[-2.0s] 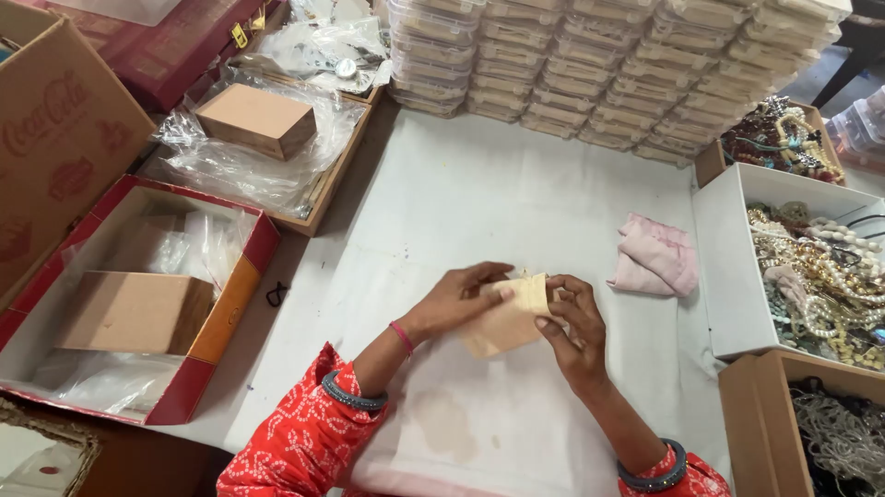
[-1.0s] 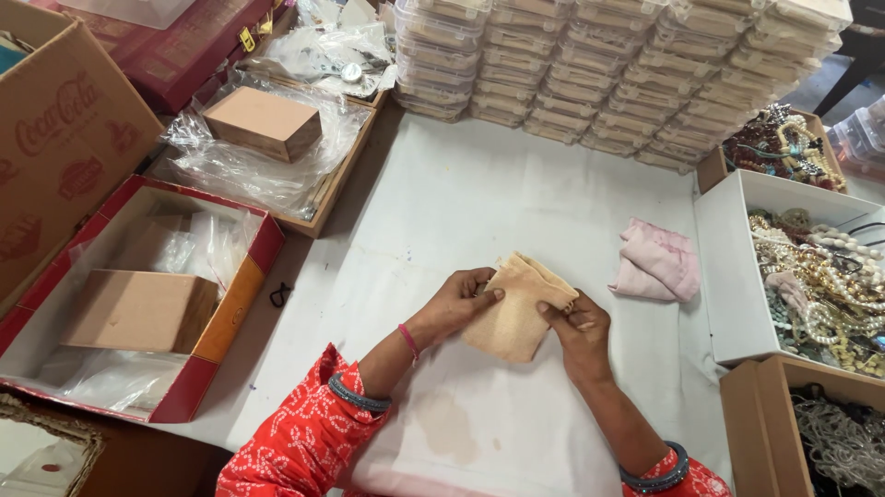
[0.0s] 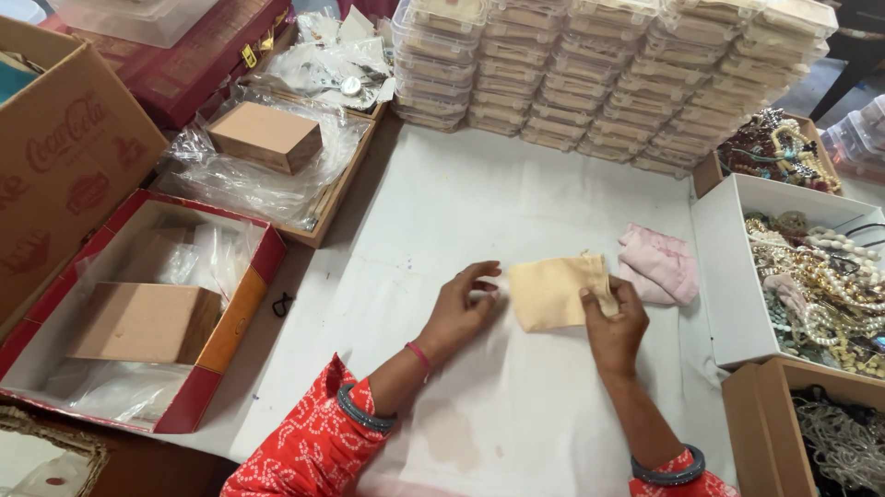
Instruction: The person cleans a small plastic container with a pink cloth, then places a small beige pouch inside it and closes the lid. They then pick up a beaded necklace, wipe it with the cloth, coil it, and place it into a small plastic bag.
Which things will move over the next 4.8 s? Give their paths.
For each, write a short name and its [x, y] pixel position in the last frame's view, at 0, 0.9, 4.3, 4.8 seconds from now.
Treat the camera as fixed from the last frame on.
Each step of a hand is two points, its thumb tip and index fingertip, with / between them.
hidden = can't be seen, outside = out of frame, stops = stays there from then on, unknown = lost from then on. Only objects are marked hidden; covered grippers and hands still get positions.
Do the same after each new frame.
beige drawstring pouch: [557, 291] [547, 293] [586, 278] [591, 278]
left hand: [493, 296]/[497, 265] [519, 363]/[532, 325] outside unknown
right hand: [584, 291]/[600, 283] [563, 301]/[578, 271] stops

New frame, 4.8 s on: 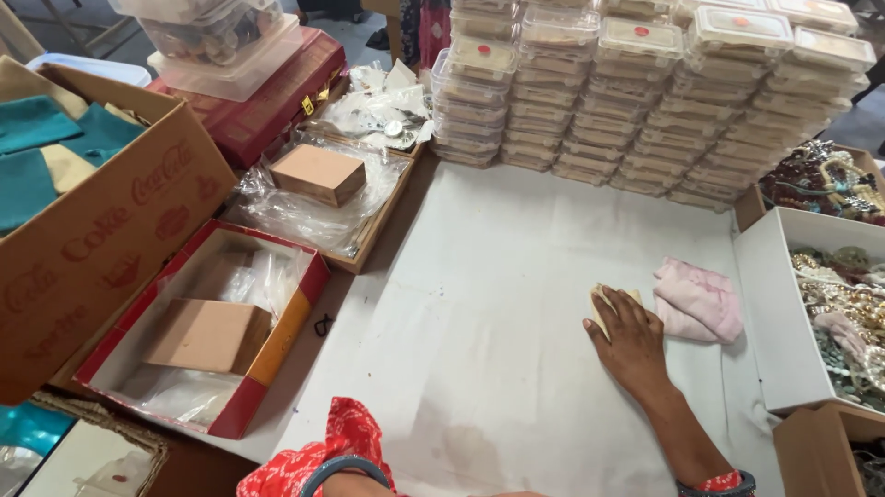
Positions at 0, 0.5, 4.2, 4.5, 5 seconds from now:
pink cloth: [697, 301] [697, 301] [697, 301] [681, 287] [686, 278]
small clear plastic container: hidden hidden [281, 395] [532, 306] [539, 309]
right hand: [589, 326]/[597, 297] [589, 325]/[597, 296] [586, 330]/[599, 299] [669, 323]/[671, 290] [696, 304]/[708, 282]

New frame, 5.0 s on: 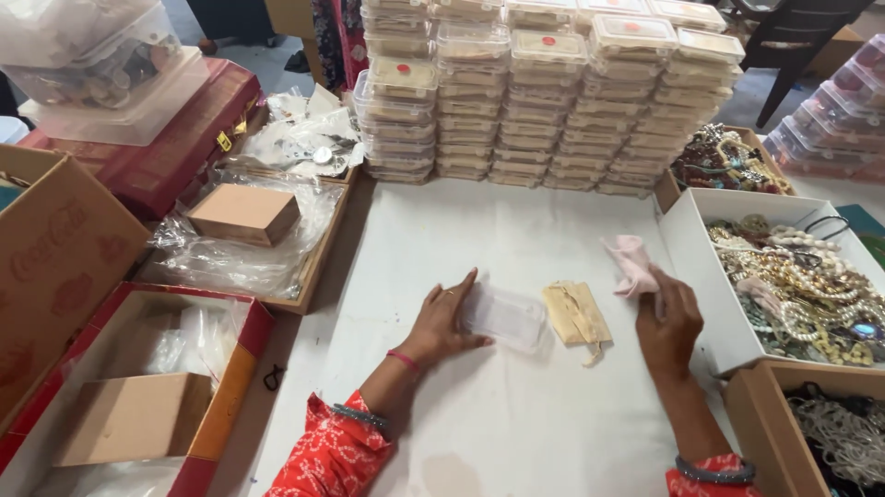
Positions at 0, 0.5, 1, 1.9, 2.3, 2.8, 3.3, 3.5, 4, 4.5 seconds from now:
pink cloth: [632, 265] [485, 303] [490, 297] [520, 291] [488, 322] [522, 301] [533, 291] [535, 290] [547, 287] [531, 280]
small clear plastic container: [505, 318] [475, 308] [480, 314] [482, 312] [487, 304] [481, 289] [476, 268] [478, 265] [498, 276] [492, 309]
left hand: [490, 348]/[470, 269] [492, 340]/[479, 292] [493, 345]/[466, 271] [488, 349]/[467, 267] [482, 340]/[472, 267] [450, 281]/[446, 300] [474, 300]/[434, 231] [476, 295]/[440, 225] [489, 304]/[460, 242] [491, 339]/[475, 279]
right hand: [646, 289]/[653, 267] [502, 336]/[481, 306] [499, 334]/[479, 306] [529, 317]/[522, 290] [508, 352]/[487, 340] [543, 320]/[531, 295] [557, 312]/[552, 288] [559, 312]/[555, 287] [569, 305]/[568, 283] [526, 311]/[518, 287]

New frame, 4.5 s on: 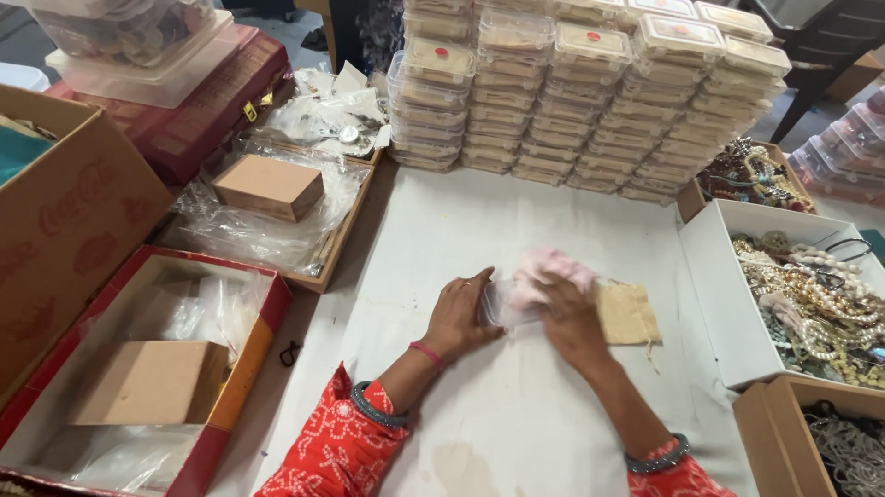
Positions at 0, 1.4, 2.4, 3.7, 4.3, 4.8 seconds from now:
pink cloth: [548, 275] [560, 274] [524, 289] [531, 293] [508, 337] [525, 297]
small clear plastic container: [506, 302] [517, 297] [518, 315] [520, 290] [509, 293] [506, 292]
left hand: [504, 331]/[491, 271] [504, 300]/[485, 271] [498, 290]/[509, 280] [505, 304]/[514, 268] [504, 306]/[508, 270] [501, 298]/[506, 275]
right hand: [539, 305]/[532, 281] [567, 286]/[564, 280] [531, 304]/[524, 280] [509, 320]/[507, 305] [509, 317]/[502, 293] [500, 324]/[493, 311]

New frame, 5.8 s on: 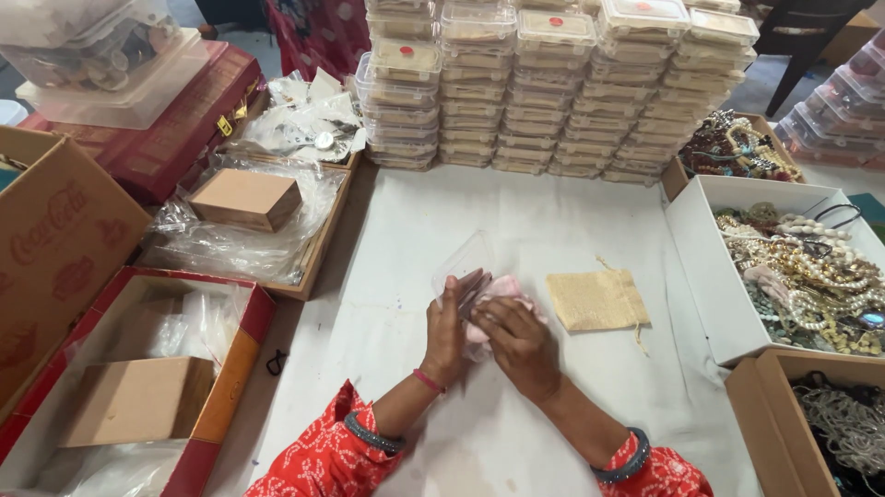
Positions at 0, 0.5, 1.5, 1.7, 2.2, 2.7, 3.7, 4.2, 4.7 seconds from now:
pink cloth: [498, 301] [493, 324] [482, 369] [477, 375] [482, 323] [479, 379] [491, 306] [518, 294] [513, 319]
small clear plastic container: [470, 283] [482, 296] [491, 295] [484, 294] [476, 281] [489, 304] [442, 275] [451, 280] [499, 315]
left hand: [452, 280]/[480, 273] [471, 304]/[488, 287] [489, 308]/[490, 277] [484, 299]/[488, 277] [466, 278]/[483, 286] [487, 316]/[490, 287] [406, 265]/[424, 254] [423, 268]/[441, 256] [474, 286]/[489, 277]
right hand: [485, 326]/[472, 312] [492, 322]/[490, 296] [477, 341]/[466, 331] [471, 363]/[460, 330] [493, 325]/[481, 298] [481, 356]/[472, 337] [506, 326]/[495, 290] [522, 300]/[522, 282] [541, 292]/[505, 289]

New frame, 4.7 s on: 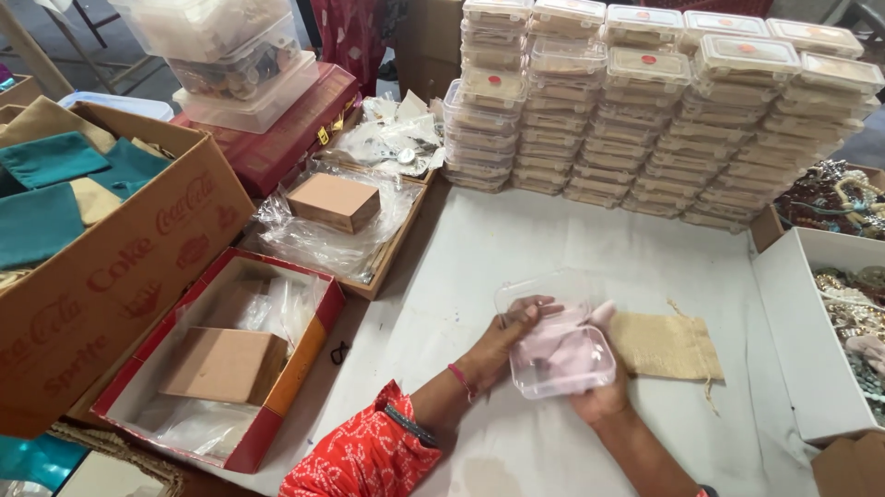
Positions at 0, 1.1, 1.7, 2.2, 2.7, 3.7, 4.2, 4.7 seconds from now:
pink cloth: [570, 345] [589, 319] [548, 318] [535, 323] [555, 316] [577, 351] [632, 310] [527, 359]
small clear plastic container: [556, 338] [546, 326] [541, 346] [574, 331] [533, 322] [554, 310] [542, 302] [554, 319]
left hand: [534, 306]/[549, 299] [537, 322]/[544, 312] [539, 312]/[556, 314] [528, 316]/[555, 325] [537, 322]/[557, 323] [538, 314]/[535, 288] [518, 297]/[521, 283] [523, 300]/[549, 310]
right hand: [602, 322]/[565, 314] [582, 329]/[597, 307] [529, 381]/[520, 342] [519, 393]/[514, 361] [554, 353]/[555, 337] [574, 333]/[569, 323] [634, 310]/[645, 301] [535, 371]/[523, 326]

